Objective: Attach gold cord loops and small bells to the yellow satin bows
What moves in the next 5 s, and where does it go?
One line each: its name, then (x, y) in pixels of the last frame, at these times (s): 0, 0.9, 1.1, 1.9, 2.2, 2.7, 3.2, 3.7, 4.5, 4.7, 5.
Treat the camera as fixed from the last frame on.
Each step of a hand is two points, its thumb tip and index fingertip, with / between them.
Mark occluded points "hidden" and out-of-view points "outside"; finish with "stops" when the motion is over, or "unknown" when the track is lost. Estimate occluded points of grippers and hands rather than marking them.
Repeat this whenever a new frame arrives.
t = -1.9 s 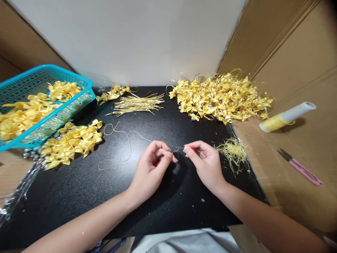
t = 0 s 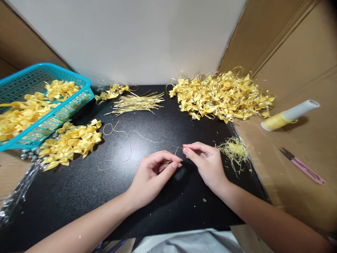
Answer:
long thin gold cord: (129, 141) (128, 140) (129, 140) (127, 141) (127, 142) (165, 145) (153, 144) (159, 142) (149, 143) (141, 146) (141, 144)
red needle threader: (187, 148) (186, 149) (185, 151) (180, 158) (181, 158) (192, 144) (202, 136) (206, 132) (201, 137) (197, 140) (195, 140)
silver sewing needle: hidden hidden hidden hidden (176, 154) (185, 147) (193, 140) (197, 136) (195, 136) (183, 134) (182, 133)
left hand: (179, 164)/(181, 167) (178, 163)/(181, 164) (178, 162)/(180, 163) (174, 158)/(173, 163) (175, 154)/(173, 161) (154, 138)/(158, 143) (103, 155)/(102, 158) (91, 150)/(88, 144) (195, 140)/(195, 143) (183, 138)/(183, 143) (181, 136)/(180, 143)
right hand: (183, 150)/(181, 150) (183, 152)/(180, 152) (182, 153)/(179, 152) (176, 162)/(175, 161) (177, 161)/(176, 162) (187, 145)/(186, 145) (197, 136)/(195, 135) (202, 132)/(199, 131) (199, 138)/(196, 137) (195, 141)/(192, 140) (192, 141)/(188, 141)

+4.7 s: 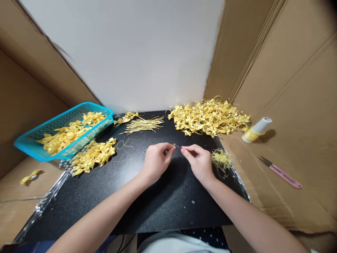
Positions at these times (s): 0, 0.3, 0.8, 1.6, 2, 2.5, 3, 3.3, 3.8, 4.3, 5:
long thin gold cord: (144, 154) (144, 153) (145, 153) (166, 154) (167, 144) (173, 153) (172, 148) (174, 151) (174, 148) (164, 141) (167, 137)
red needle threader: (184, 149) (184, 150) (186, 149) (185, 148) (186, 148) (185, 148) (185, 149) (182, 152) (183, 151) (187, 148) (201, 139)
silver sewing needle: (175, 145) (175, 145) (176, 147) (165, 140) (160, 137) (167, 141) (175, 145) (174, 146) (174, 146) (154, 135) (150, 137)
left hand: (175, 148)/(175, 153) (173, 148)/(174, 153) (175, 150)/(176, 152) (176, 149)/(178, 152) (160, 138)/(158, 140) (165, 149)/(167, 150) (174, 149)/(174, 152) (173, 149)/(173, 151) (168, 144)/(166, 150) (154, 137)/(152, 141) (148, 137)/(147, 140)
right hand: (183, 150)/(181, 150) (181, 150)/(179, 150) (183, 149)/(182, 149) (183, 150)/(182, 149) (183, 150)/(182, 150) (183, 150)/(182, 150) (183, 150)/(182, 150) (180, 152)/(178, 153) (181, 151)/(180, 152) (186, 148)/(185, 150) (200, 139)/(200, 141)

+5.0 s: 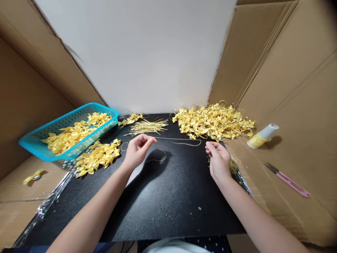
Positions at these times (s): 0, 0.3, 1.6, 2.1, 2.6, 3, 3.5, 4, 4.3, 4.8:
long thin gold cord: (173, 141) (172, 136) (155, 138) (147, 129) (157, 123) (165, 127) (154, 170) (156, 171) (136, 175) (190, 160)
red needle threader: (208, 143) (217, 141) (257, 172) stops
silver sewing needle: (157, 140) (153, 137) hidden hidden (156, 70) (157, 59) (115, 180) (119, 180) stops
left hand: (155, 139)/(153, 143) (148, 136)/(146, 140) (156, 118)/(156, 124) (141, 104)/(145, 108) (148, 66)/(150, 75) (146, 51)/(147, 63) (114, 181)/(104, 180) (126, 177)/(126, 164) (194, 158)/(190, 168) (191, 161)/(192, 164)
right hand: (206, 143)/(206, 145) (217, 138)/(217, 141) (154, 150)/(155, 150) (147, 151)/(146, 152) (161, 159)/(161, 151) (169, 143)/(167, 152) (190, 161)/(192, 166) (187, 162)/(189, 165) (190, 160)/(191, 163) (191, 160)/(191, 164)

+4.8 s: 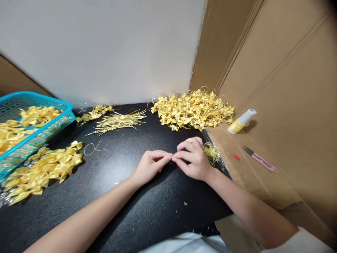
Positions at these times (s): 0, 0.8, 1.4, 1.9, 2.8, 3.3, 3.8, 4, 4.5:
long thin gold cord: (172, 156) (164, 151) (167, 153) (169, 154) (175, 154) (176, 160) (173, 158) (173, 160) (174, 155)
left hand: (174, 157)/(175, 159) (165, 155)/(164, 163) (161, 152)/(164, 158) (162, 155)/(158, 162) (175, 152)/(177, 154) (177, 164)/(179, 165) (175, 159)/(174, 165) (174, 158)/(174, 165) (174, 157)/(176, 158)
right hand: (173, 157)/(174, 160) (171, 156)/(167, 157) (174, 155)/(173, 153) (179, 152)/(180, 155) (179, 155)/(181, 159) (177, 157)/(178, 161) (174, 161)/(176, 160) (174, 161)/(178, 162) (175, 159)/(179, 161)

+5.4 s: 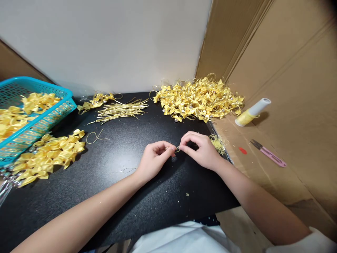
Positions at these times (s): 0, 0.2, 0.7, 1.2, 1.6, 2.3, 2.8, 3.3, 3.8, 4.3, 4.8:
long thin gold cord: (177, 149) (177, 149) (177, 147) (175, 148) (173, 144) (179, 149) (178, 148) (172, 142) (175, 143) (177, 149) (177, 148)
left hand: (176, 147)/(175, 154) (178, 150)/(177, 159) (172, 146)/(163, 158) (179, 157)/(180, 143) (171, 135)/(171, 144) (179, 150)/(181, 152) (179, 153)/(178, 158) (176, 148)/(176, 154) (175, 150)/(175, 142) (177, 151)/(178, 150) (177, 150)/(176, 153)
right hand: (179, 146)/(183, 149) (179, 146)/(182, 150) (182, 145)/(187, 145) (184, 144)/(185, 143) (179, 147)/(181, 149) (183, 147)/(182, 155) (178, 151)/(178, 147) (176, 151)/(180, 154) (174, 152)/(180, 154) (176, 151)/(181, 153) (179, 147)/(183, 149)

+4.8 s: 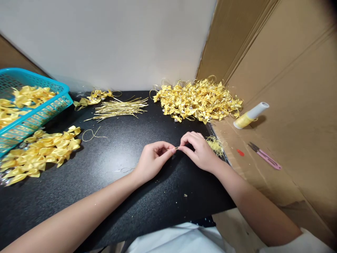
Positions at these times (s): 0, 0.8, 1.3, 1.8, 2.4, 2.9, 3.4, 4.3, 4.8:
left hand: (177, 150)/(175, 153) (177, 150)/(176, 154) (178, 151)/(176, 154) (178, 153)/(179, 151) (178, 152)/(178, 159) (174, 154)/(174, 161) (172, 155)/(173, 162) (182, 153)/(180, 157) (173, 154)/(165, 161)
right hand: (178, 147)/(182, 149) (176, 151)/(179, 150) (177, 149)/(177, 151) (180, 147)/(181, 151) (185, 139)/(185, 143) (177, 151)/(174, 144) (180, 151)/(183, 145) (182, 153)/(182, 151) (183, 150)/(182, 151)

